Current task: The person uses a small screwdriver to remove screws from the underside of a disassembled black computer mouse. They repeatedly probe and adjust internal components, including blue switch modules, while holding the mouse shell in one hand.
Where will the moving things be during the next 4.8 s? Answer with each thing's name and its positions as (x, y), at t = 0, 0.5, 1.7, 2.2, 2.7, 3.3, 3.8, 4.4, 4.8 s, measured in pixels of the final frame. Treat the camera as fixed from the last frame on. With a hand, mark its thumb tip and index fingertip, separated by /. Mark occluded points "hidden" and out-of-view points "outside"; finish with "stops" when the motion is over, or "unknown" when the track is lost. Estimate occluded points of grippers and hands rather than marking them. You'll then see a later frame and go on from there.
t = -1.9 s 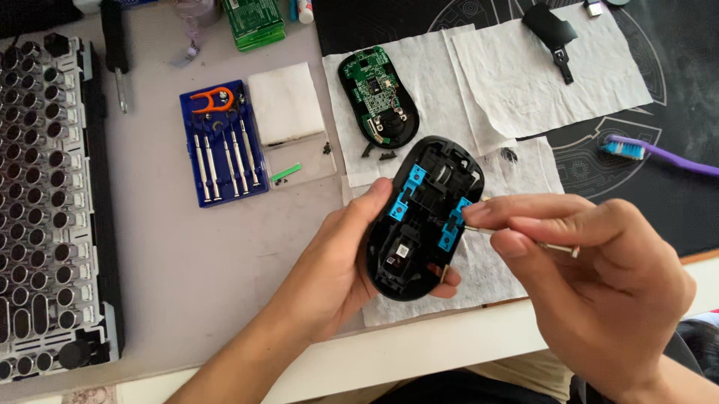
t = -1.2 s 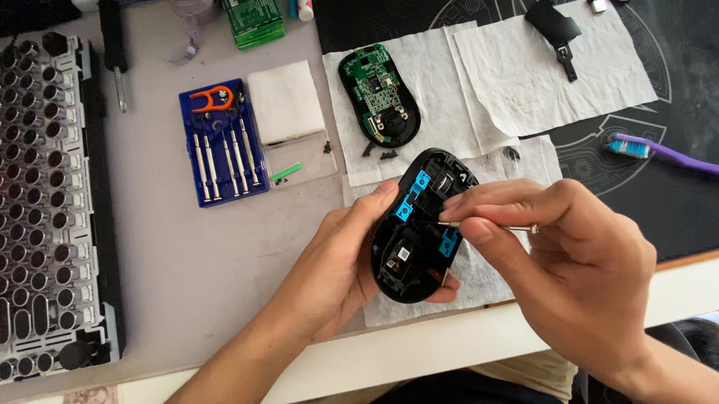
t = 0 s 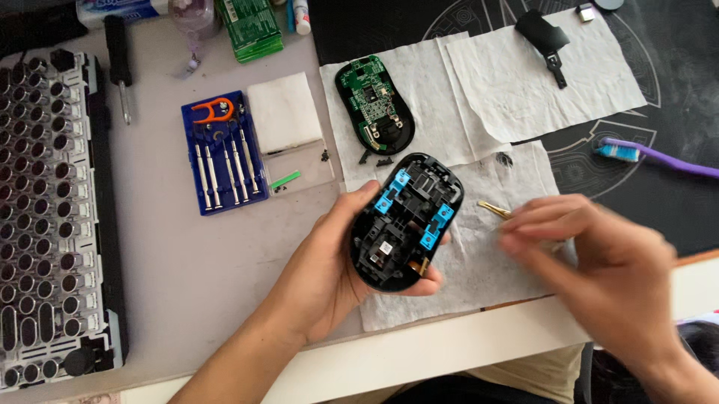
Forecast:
black mouse shell with blue switch modules: (404, 222) (404, 222) (396, 213) (398, 215) (399, 216) (398, 216) (396, 216) (400, 217) (392, 205)
gold tweezers: (499, 211) (520, 214) (456, 242) (442, 241) (430, 233) hidden hidden hidden (536, 226)
left hand: (372, 185)/(435, 213) (369, 185)/(433, 208) (362, 182)/(408, 187) (362, 182)/(401, 192) (364, 183)/(404, 192) (363, 184)/(403, 193) (361, 183)/(400, 189) (363, 184)/(402, 199) (358, 175)/(413, 191)
right hand: (509, 240)/(523, 237) (518, 215)/(517, 213) (420, 232)/(411, 210) (414, 233)/(405, 215) (412, 232)/(402, 218) (414, 231)/(404, 222) (420, 229)/(408, 225) (429, 246)/(424, 225) (541, 229)/(535, 228)

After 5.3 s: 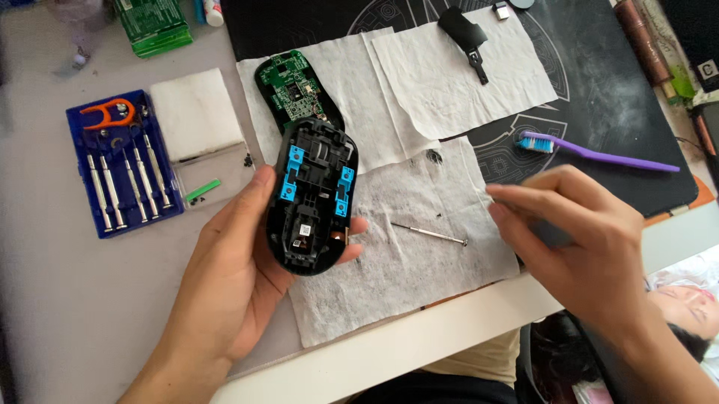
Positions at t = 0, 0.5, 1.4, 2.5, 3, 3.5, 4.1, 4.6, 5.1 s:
black mouse shell with blue switch modules: (312, 196) (307, 194) (304, 195) (315, 199) (333, 213) (337, 234) (337, 237) (342, 236) (374, 188)
small silver screwdriver: (429, 233) (425, 232) (507, 207) (485, 210) (501, 215) (407, 211) (380, 212) (473, 212) (528, 227)
gold tweezers: (477, 199) (488, 180) stops
tiny black screw: (439, 214) (439, 214) (439, 214) (437, 213) (431, 219) (369, 221) (350, 222) (393, 226) (431, 229)
left hand: (267, 174)/(329, 174) (256, 169)/(324, 165) (261, 170)/(322, 166) (270, 173)/(326, 170) (285, 181)/(310, 199) (300, 193)/(318, 219) (306, 194)/(308, 232) (311, 200)/(310, 227) (389, 224)/(373, 191)
right hand: (493, 208)/(487, 196) (446, 237)/(448, 228) (552, 187)/(527, 190) (499, 203)/(490, 204) (531, 199)/(511, 207) (411, 200)/(405, 203) (382, 200)/(378, 205) (495, 195)/(480, 203) (544, 216)/(533, 215)

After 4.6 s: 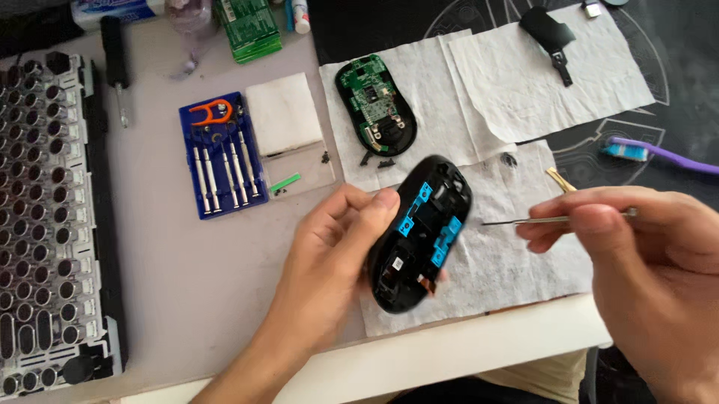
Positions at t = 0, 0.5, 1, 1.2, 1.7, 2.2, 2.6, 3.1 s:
black mouse shell with blue switch modules: (419, 233) (460, 188) (418, 206) (412, 204) (413, 204) (414, 206) (416, 205) (419, 209)
small silver screwdriver: (558, 219) (616, 239) (569, 229) (556, 229) (550, 234) (544, 232) (547, 234) (576, 233)
tiny black screw: (465, 228) (503, 234) (503, 234) (503, 234) (503, 234) (503, 234) (497, 237) (494, 232)
left hand: (392, 197)/(388, 222) (474, 224)/(459, 192) (384, 176)/(386, 200) (379, 174)/(383, 197) (380, 172)/(384, 198) (383, 174)/(389, 197) (382, 177)/(388, 196) (383, 175)/(388, 203)
right hand: (585, 203)/(565, 211) (639, 228)/(624, 227) (588, 221)/(575, 221) (572, 220)/(561, 222) (567, 223)/(556, 223) (562, 223)/(553, 225) (563, 225)/(553, 227) (604, 225)/(604, 228)

